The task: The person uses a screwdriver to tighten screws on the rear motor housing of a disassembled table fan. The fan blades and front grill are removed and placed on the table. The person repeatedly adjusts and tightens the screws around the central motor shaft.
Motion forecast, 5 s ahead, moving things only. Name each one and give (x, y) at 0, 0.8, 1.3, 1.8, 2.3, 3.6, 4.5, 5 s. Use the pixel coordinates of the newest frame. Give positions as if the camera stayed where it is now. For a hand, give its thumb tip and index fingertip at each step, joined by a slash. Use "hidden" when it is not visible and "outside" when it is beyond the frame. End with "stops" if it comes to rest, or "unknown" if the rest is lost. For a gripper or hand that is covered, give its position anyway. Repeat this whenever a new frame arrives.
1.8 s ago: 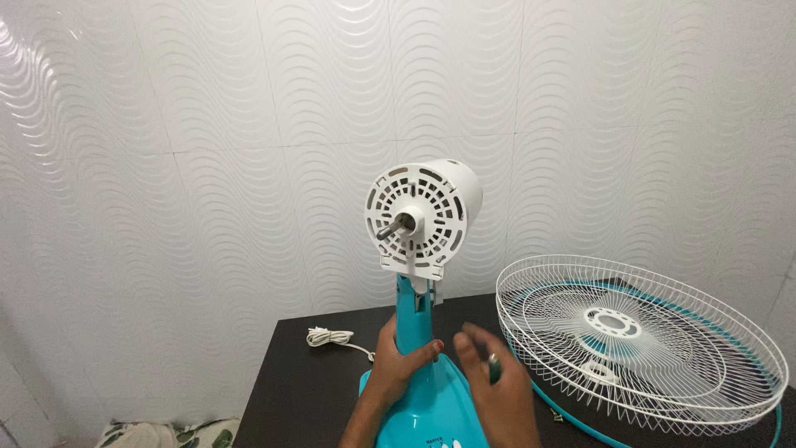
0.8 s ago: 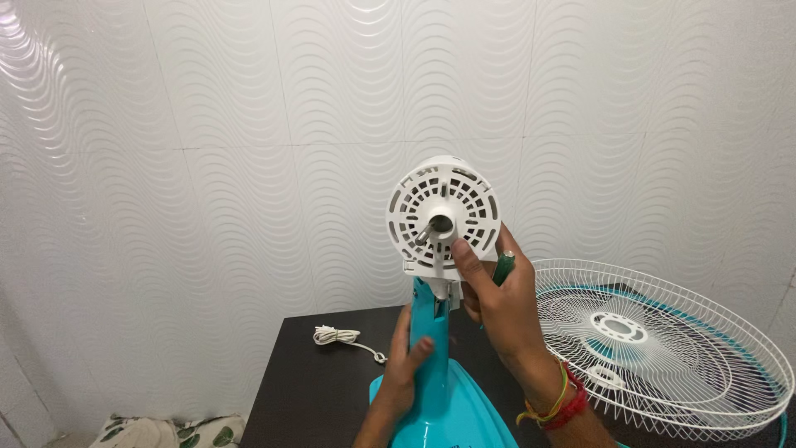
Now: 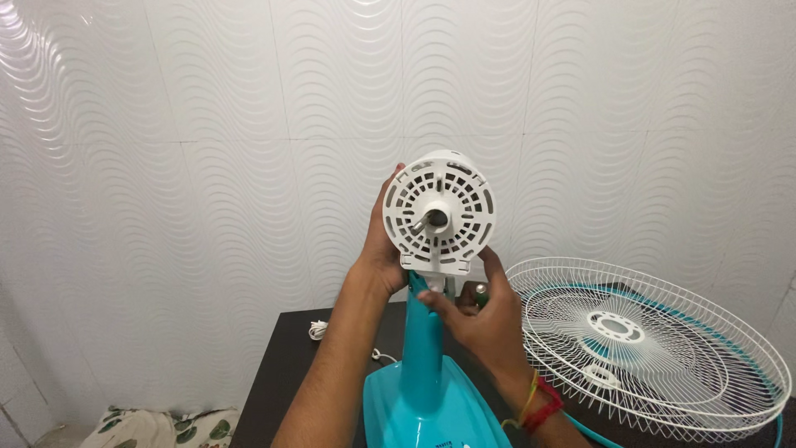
green screwdriver: (481, 296) (456, 294) (455, 294) (450, 297) (449, 295) (526, 249) stops
left hand: (397, 169)/(443, 186) (392, 178)/(428, 184) (389, 174)/(432, 182) (392, 235)/(431, 208) (405, 223)/(435, 213) (412, 224)/(416, 204) (409, 213)/(447, 254) (417, 234)/(450, 262)
right hand: (426, 287)/(466, 244) (409, 295)/(434, 278) (408, 297)/(434, 275) (407, 296)/(429, 280) (410, 304)/(438, 283) (479, 215)/(493, 176) (478, 227)/(503, 201) (490, 220)/(475, 253)

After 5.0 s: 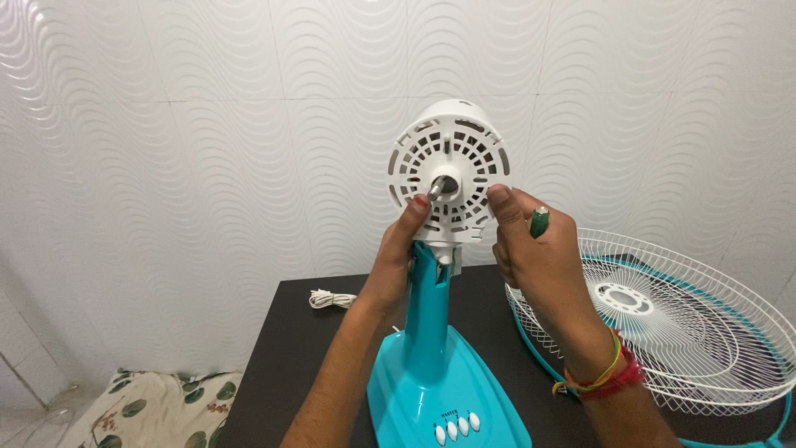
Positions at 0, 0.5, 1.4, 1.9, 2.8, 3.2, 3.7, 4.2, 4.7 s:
teal table fan body with white motor housing: (440, 239) (442, 236) (453, 231) stops
green screwdriver: (539, 223) (535, 228) (550, 213) (553, 210) (559, 213) (577, 223) (505, 321) (507, 336) (514, 328)
left hand: (418, 206)/(453, 237) (418, 201)/(454, 226) (434, 199)/(454, 221) (443, 203)/(454, 226) (449, 214)/(462, 218) (444, 213)/(460, 221) (446, 213)/(463, 225) (443, 217)/(456, 231) (443, 214)/(459, 224)
right hand: (499, 191)/(481, 227) (498, 190)/(509, 257) (500, 176)/(519, 245) (507, 181)/(533, 241) (506, 173)/(515, 242) (525, 200)/(532, 246) (490, 321)/(484, 326) (492, 346)/(486, 338) (489, 330)/(486, 333)

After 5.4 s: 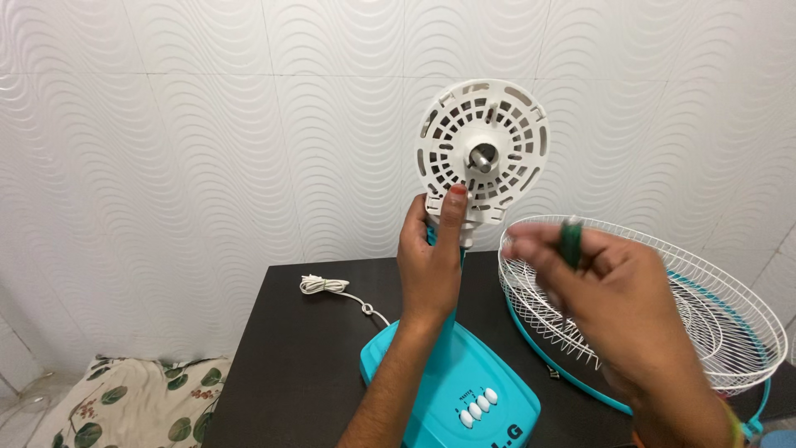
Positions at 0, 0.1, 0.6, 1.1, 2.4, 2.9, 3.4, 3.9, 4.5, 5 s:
teal table fan body with white motor housing: (469, 224) (467, 223) (471, 222) (471, 222) (450, 223) stops
green screwdriver: (571, 243) (580, 213) (557, 186) (556, 192) (548, 226) (538, 231) (530, 231) (528, 233) (520, 231) (521, 232)
small metal screw: (507, 243) (515, 206) (495, 175) (500, 169) (476, 194) (475, 192) hidden hidden hidden hidden
left hand: (454, 195)/(464, 215) (451, 195)/(463, 215) (457, 196)/(473, 211) (459, 199)/(475, 205) (462, 204)/(468, 221) (452, 212)/(469, 215) (378, 154)/(399, 186) (384, 135)/(440, 164) (373, 144)/(437, 160) (404, 167)/(389, 155)
right hand: (525, 250)/(519, 236) (533, 216)/(527, 200) (511, 173)/(510, 159) (510, 171)/(512, 158) (494, 203)/(493, 187) (489, 198)/(491, 184) (480, 198)/(483, 186) (477, 200)/(485, 189) (474, 198)/(477, 188) (468, 199)/(476, 191)

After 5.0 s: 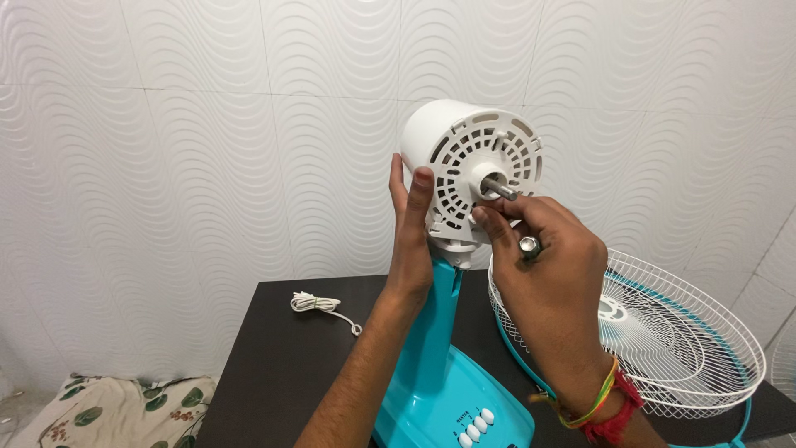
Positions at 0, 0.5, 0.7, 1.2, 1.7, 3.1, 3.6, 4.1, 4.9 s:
green screwdriver: (530, 248) (539, 260) (534, 258) (523, 271) (532, 277) (557, 249) (543, 239) (547, 239) (551, 226)
left hand: (416, 181)/(394, 167) (411, 191)/(393, 164) (412, 193)/(392, 167) (412, 197)/(390, 168) (415, 194)/(391, 170) (403, 199)/(392, 174) (391, 135)/(459, 163) (424, 164)/(383, 119) (448, 195)/(404, 133)
right hand: (479, 214)/(487, 206) (475, 229)/(485, 221) (474, 230)/(486, 217) (472, 230)/(484, 218) (474, 231)/(489, 213) (481, 229)/(488, 215) (477, 222)/(487, 208) stops

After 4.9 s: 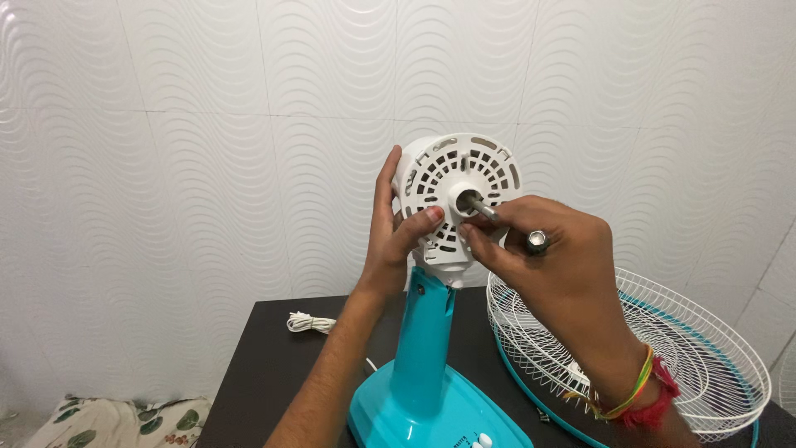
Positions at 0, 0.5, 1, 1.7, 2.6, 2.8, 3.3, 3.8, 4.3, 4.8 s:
green screwdriver: (536, 243) (520, 244) (595, 237) (566, 230) (559, 234) (557, 236) (555, 239) (546, 217) (547, 197) (548, 194)
small metal screw: (460, 225) (486, 212) (511, 200) (504, 193) (505, 195) (505, 196) (502, 199) (493, 195) (488, 189) (487, 188)
left hand: (436, 213)/(395, 152) (440, 207)/(387, 154) (431, 207)/(380, 160) (435, 207)/(396, 174) (473, 221)/(385, 173) (469, 217)/(386, 168) (467, 219)/(389, 170) (466, 219)/(383, 172) stops
right hand: (468, 239)/(473, 224) (465, 234)/(477, 214) (516, 210)/(522, 204) (508, 201)/(511, 196) (509, 209)/(512, 201) (507, 206)/(510, 201) (505, 211)/(509, 204) (498, 205)/(505, 200) (495, 194)/(504, 192) (494, 192)/(500, 193)

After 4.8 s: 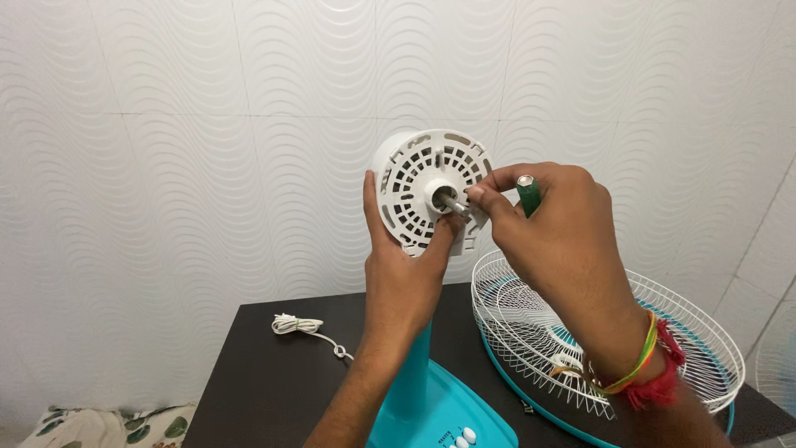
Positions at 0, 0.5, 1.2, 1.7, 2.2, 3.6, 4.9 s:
green screwdriver: (529, 194) (521, 198) (529, 198) (547, 203) (633, 194) (522, 219) (503, 222)
right hand: (475, 193)/(482, 193) (474, 196)/(483, 193) (474, 192)/(479, 188) (482, 201)/(485, 190) (601, 182)/(605, 181) (541, 231)/(546, 207) (516, 241)/(517, 204)

